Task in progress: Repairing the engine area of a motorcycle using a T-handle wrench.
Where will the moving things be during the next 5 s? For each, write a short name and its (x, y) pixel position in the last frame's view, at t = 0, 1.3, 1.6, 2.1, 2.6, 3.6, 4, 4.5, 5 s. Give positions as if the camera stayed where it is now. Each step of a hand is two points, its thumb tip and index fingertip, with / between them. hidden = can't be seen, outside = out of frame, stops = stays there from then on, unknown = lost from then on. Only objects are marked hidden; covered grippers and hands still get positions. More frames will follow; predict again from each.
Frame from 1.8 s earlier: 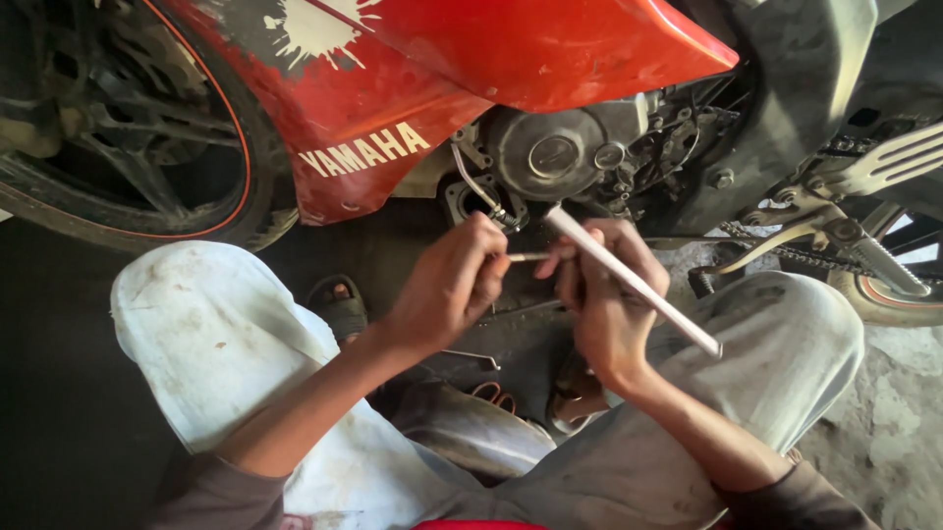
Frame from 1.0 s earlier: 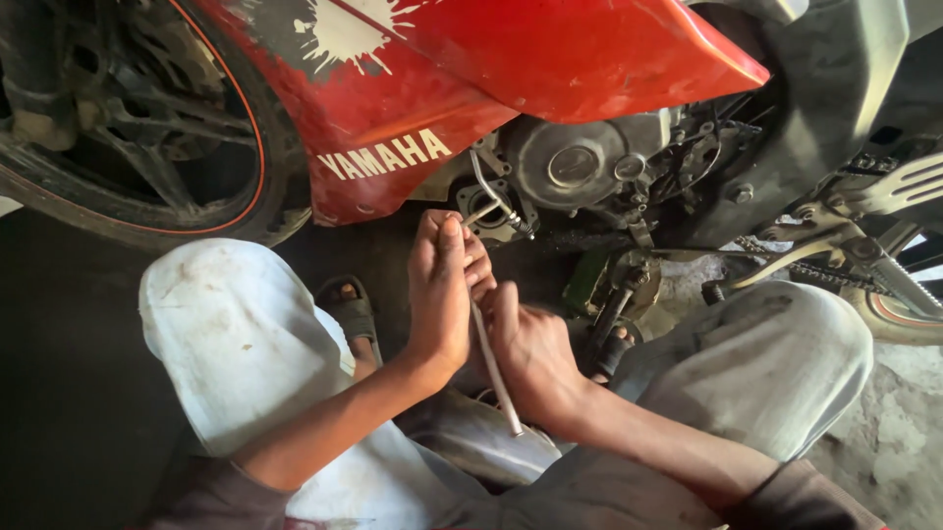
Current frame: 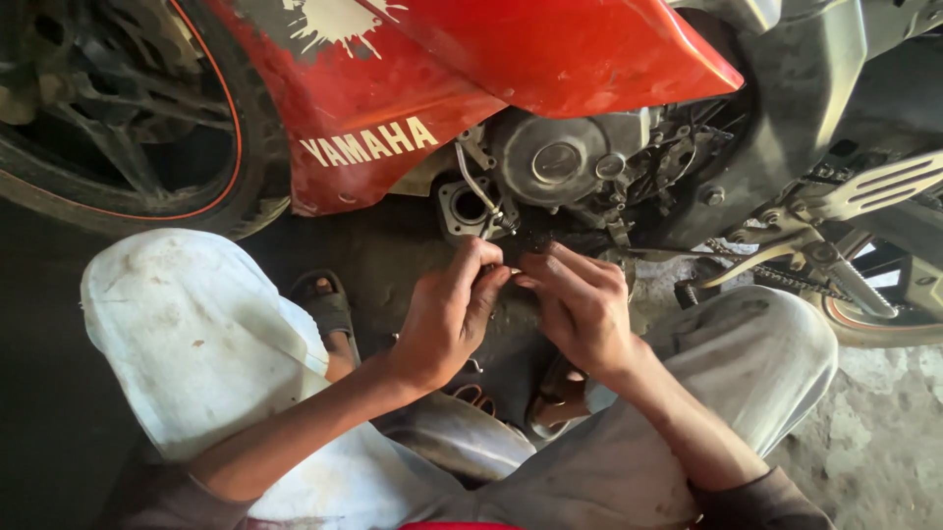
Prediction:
metal T-handle wrench: hidden (463, 241) (459, 242) (451, 241) (443, 240) (441, 337) (440, 326) (455, 267) (450, 265)
long thin metal bolt: (511, 271) (512, 271) (520, 268) (507, 260) (514, 261) hidden hidden hidden (473, 201)
left hand: (504, 273)/(498, 261) (503, 274)/(499, 272) (503, 268)/(499, 265) (494, 255)/(485, 264) (494, 257)/(486, 259) (481, 241)/(492, 263) (476, 232)/(490, 249) (483, 168)/(471, 171) (467, 159)/(445, 150)
right hand: (541, 277)/(527, 263) (524, 275)/(525, 276) (549, 230)/(538, 258) (531, 271)/(522, 259) (529, 233)/(543, 289) (474, 291)/(481, 234) (500, 239)/(495, 217) (494, 221)/(489, 202) (495, 213)/(492, 199)

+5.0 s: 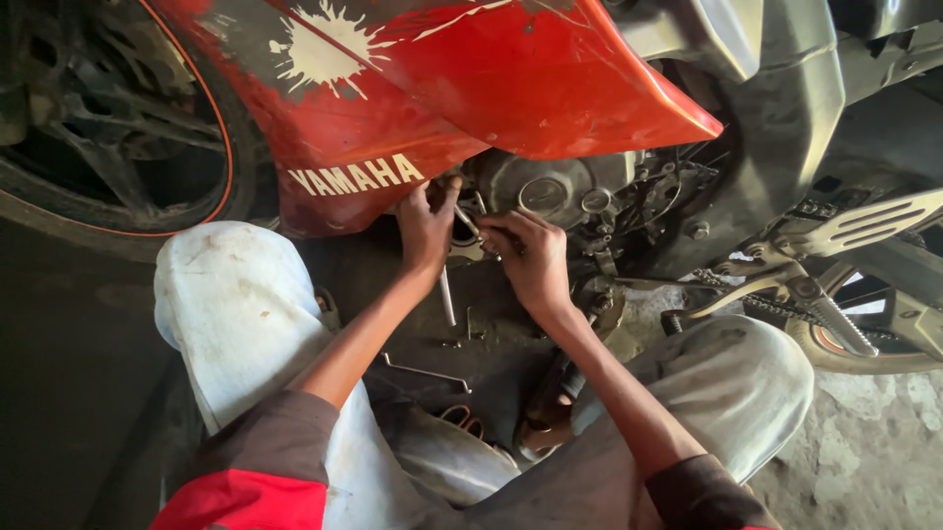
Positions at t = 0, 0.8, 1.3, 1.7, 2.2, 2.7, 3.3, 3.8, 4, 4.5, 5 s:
metal T-handle wrench: (443, 283) (447, 283) (441, 287) (448, 274) (443, 270) (446, 269) (438, 274) (439, 275) (447, 270) (456, 285) (475, 299)
left hand: (460, 181)/(439, 173) (457, 182)/(447, 176) (446, 188)/(451, 186) (460, 183)/(456, 202) (458, 183)/(453, 203) (454, 189)/(457, 198) (447, 195)/(461, 201) (450, 193)/(454, 199) (445, 181)/(453, 190) (485, 183)/(480, 190) (490, 179)/(481, 187)
right hand: (487, 232)/(484, 219) (479, 218)/(474, 208) (466, 196)/(473, 193) (471, 198)/(480, 197) (464, 206)/(465, 197) (466, 208)/(473, 195) (476, 198)/(477, 178) (477, 211)/(484, 200) (468, 294)/(453, 257) (464, 320)/(461, 303) (485, 334)/(482, 322)

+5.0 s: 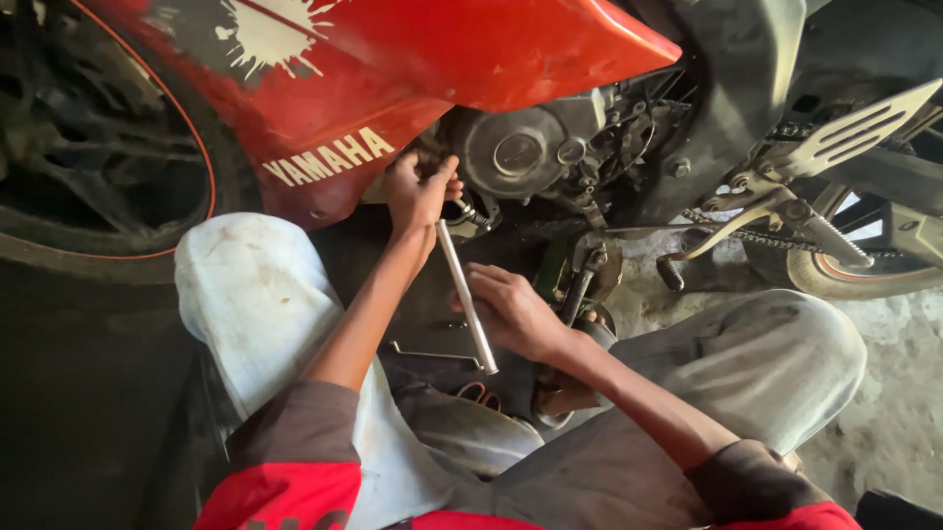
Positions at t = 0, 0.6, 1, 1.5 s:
metal T-handle wrench: (458, 280) (501, 306) (465, 308) (460, 305)
left hand: (454, 156)/(447, 166) (469, 208)/(476, 251) (448, 226)/(463, 243) (446, 219)/(461, 236)
right hand: (465, 312)/(460, 299) (517, 423)/(513, 399) (480, 443)/(483, 430) (467, 416)/(467, 406)

